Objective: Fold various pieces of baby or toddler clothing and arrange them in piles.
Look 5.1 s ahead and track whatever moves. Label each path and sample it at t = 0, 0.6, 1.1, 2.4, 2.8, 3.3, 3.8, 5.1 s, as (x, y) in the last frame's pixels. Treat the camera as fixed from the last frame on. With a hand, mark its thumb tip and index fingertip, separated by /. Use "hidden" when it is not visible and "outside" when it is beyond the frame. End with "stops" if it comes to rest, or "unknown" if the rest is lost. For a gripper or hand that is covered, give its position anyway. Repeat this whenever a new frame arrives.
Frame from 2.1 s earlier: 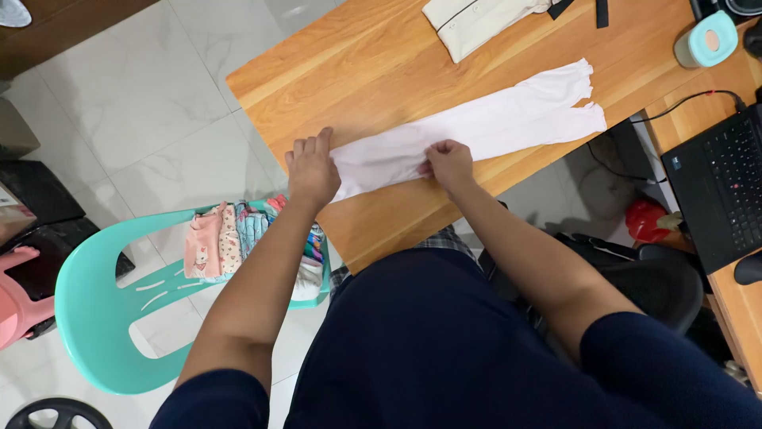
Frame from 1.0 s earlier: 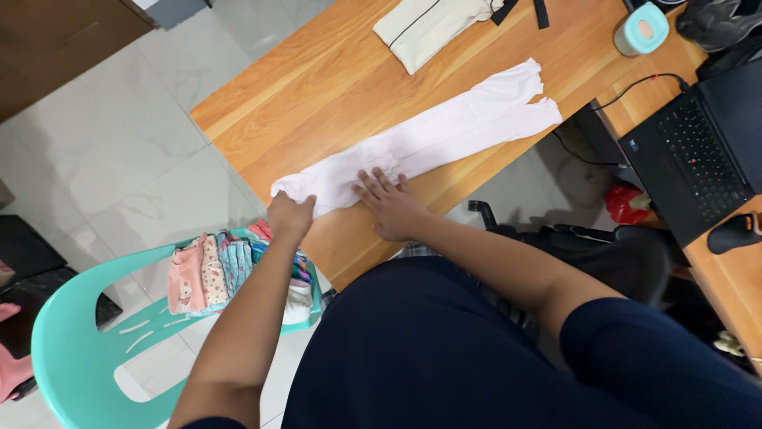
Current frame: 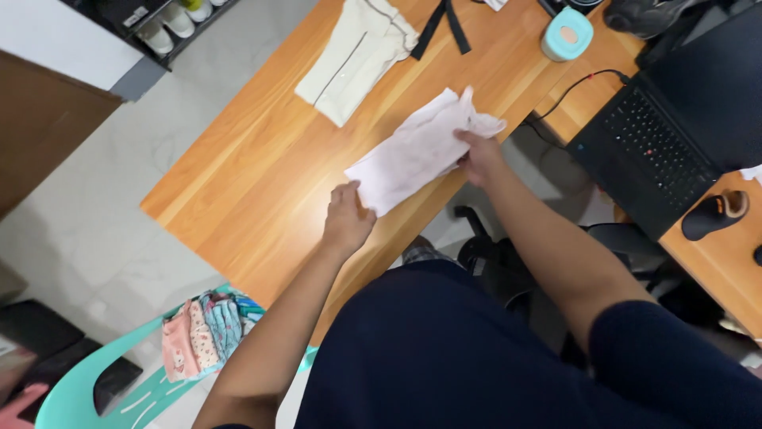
pale pink baby romper: (417, 153) (409, 163) (363, 184) (362, 193) (355, 200) (360, 197) (335, 212) (289, 232)
left hand: (373, 211)/(357, 180) (358, 188)/(355, 186) (268, 201)/(308, 190) (346, 223)/(341, 198) (390, 222)/(386, 200) (396, 221)/(389, 199) (374, 200)/(379, 197) (229, 246)/(266, 226)
right hand: (455, 132)/(456, 120) (460, 132)/(465, 126) (369, 233)/(341, 209) (488, 141)/(514, 136) (456, 173)/(465, 163) (468, 131)/(484, 102) (401, 169)/(403, 157) (285, 262)/(282, 235)

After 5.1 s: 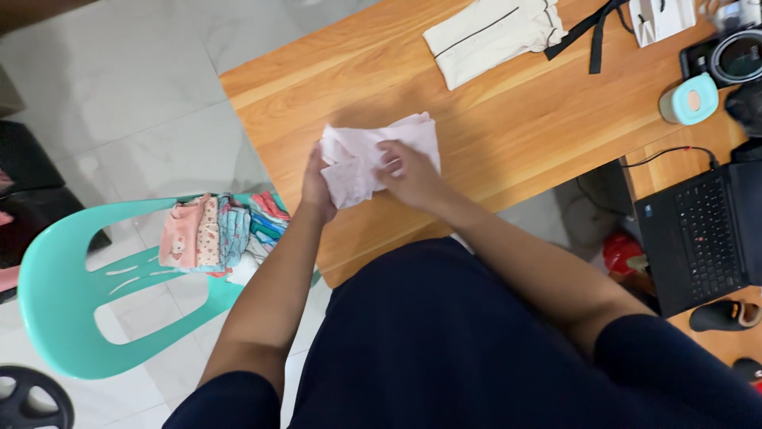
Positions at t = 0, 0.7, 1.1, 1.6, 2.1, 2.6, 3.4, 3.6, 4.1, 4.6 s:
pale pink baby romper: (379, 155) (369, 162) (370, 161) (361, 164) (363, 160) (367, 160) (386, 127) (415, 110) (466, 102) (479, 25)
left hand: (313, 145)/(349, 143) (325, 167)/(319, 164) (322, 192)/(311, 195) (325, 186)/(314, 183) (318, 156)/(296, 150) (317, 151)/(299, 152) (299, 138)/(329, 141) (313, 140)/(374, 137) (422, 105)/(426, 115) (455, 52)/(425, 39)
right hand: (370, 179)/(374, 153) (414, 188)/(400, 163) (370, 205)/(362, 165) (387, 187)/(368, 165) (391, 186)/(367, 168) (394, 189)/(366, 162) (407, 118)/(390, 94) (453, 100)/(426, 75) (533, 76)/(514, 53) (538, 20)/(533, 9)

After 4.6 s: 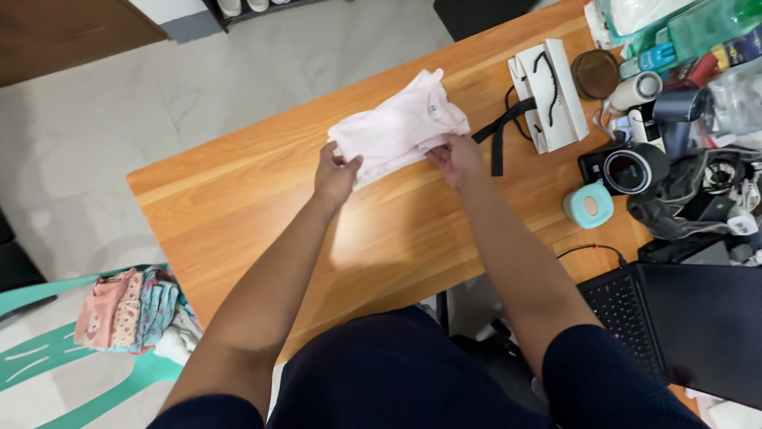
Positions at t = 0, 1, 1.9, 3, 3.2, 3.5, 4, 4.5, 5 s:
pale pink baby romper: (399, 129) (370, 131) stops
white footed baby sleepsuit: (179, 340) (179, 340) (179, 340) (179, 340) (179, 340) (179, 340) (179, 340) (157, 341) outside
folded peach and floral baby clothes: (108, 311) (108, 311) (108, 311) (95, 296) (99, 290) (91, 287) (81, 310) stops
left hand: (364, 161)/(341, 144) (266, 317)/(264, 286) (130, 419)/(137, 397) (130, 320)/(107, 298) (113, 313)/(110, 304) (89, 316)/(90, 310) (175, 355)/(183, 344) (184, 368)/(192, 356) outside
right hand: (444, 135)/(442, 123) (378, 237)/(369, 222) (206, 372)/(198, 303) (213, 351)/(205, 288) (214, 348)/(205, 287) (212, 349)/(206, 286) (212, 346)/(208, 282) (215, 342)/(206, 279) outside

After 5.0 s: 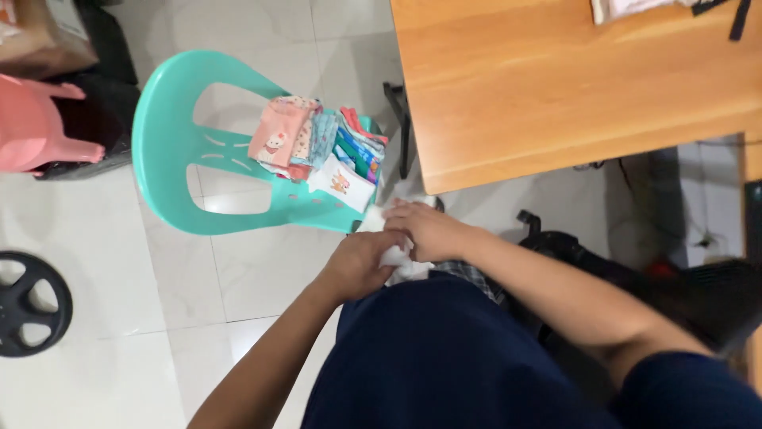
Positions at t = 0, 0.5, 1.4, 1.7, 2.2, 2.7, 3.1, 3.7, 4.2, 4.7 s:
white footed baby sleepsuit: (395, 244) (355, 245) (437, 281) (502, 247) outside (530, 46) (514, 63) (509, 83) (521, 98) (537, 103)
left hand: (393, 269)/(402, 248) (376, 314)/(385, 299) (372, 308)/(355, 310) (416, 296)/(403, 264) outside (470, 126)/(474, 98) (479, 146)/(482, 106) (482, 155)/(459, 124) (486, 155)/(467, 140) (518, 161)/(475, 139)
right hand: (408, 251)/(380, 236) (401, 306)/(387, 287) (522, 325)/(510, 307) (621, 298)/(611, 280) outside (688, 116)/(695, 100) (630, 147)/(631, 122) (662, 115)/(665, 91) (711, 42)/(717, 30) (703, 52)/(712, 33)

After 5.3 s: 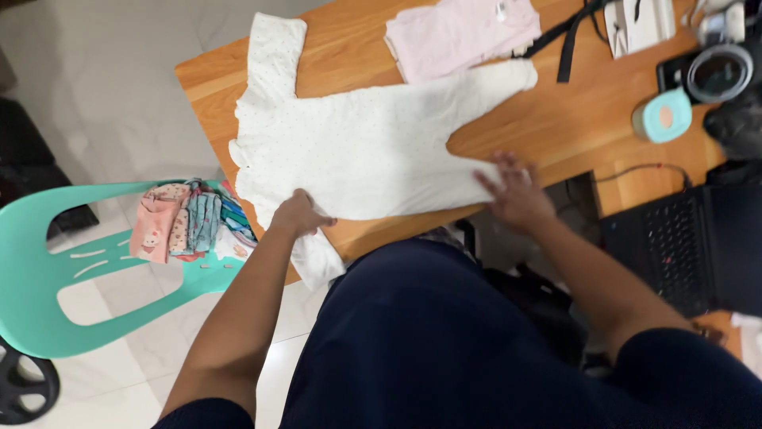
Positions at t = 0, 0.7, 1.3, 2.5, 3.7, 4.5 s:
white footed baby sleepsuit: (363, 150) (361, 151) (362, 146) (354, 166) (342, 174) (359, 170)
left hand: (333, 223)/(306, 204) (300, 279)/(312, 253) (243, 127)/(243, 131) (281, 260)/(275, 225) (279, 259)/(279, 229) (265, 223)/(258, 207)
right hand: (484, 204)/(477, 170) (513, 208)/(508, 192) (522, 149)/(524, 152) (337, 174)/(335, 154) (328, 213)/(310, 199) (314, 236)/(298, 217)

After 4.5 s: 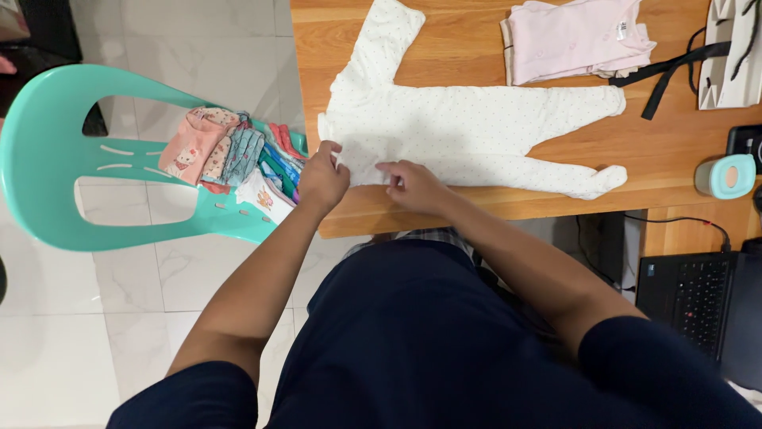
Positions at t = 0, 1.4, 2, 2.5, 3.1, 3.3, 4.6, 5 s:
white footed baby sleepsuit: (452, 136) (470, 141) (459, 152) (461, 152) (478, 149) (477, 152) (440, 154) (438, 157)
left hand: (340, 167)/(337, 149) (356, 132)/(358, 111) (349, 193)/(369, 175) (365, 150)/(351, 160) (369, 157)/(354, 163) (368, 158)/(352, 163) (381, 144)/(392, 147) (397, 152)/(403, 150)
right hand: (389, 191)/(377, 168) (618, 141)/(626, 135) (504, 179)/(499, 156) (508, 171)/(510, 153) (608, 152)/(651, 160) (614, 149)/(636, 168) (451, 183)/(470, 153) (494, 170)/(518, 132)

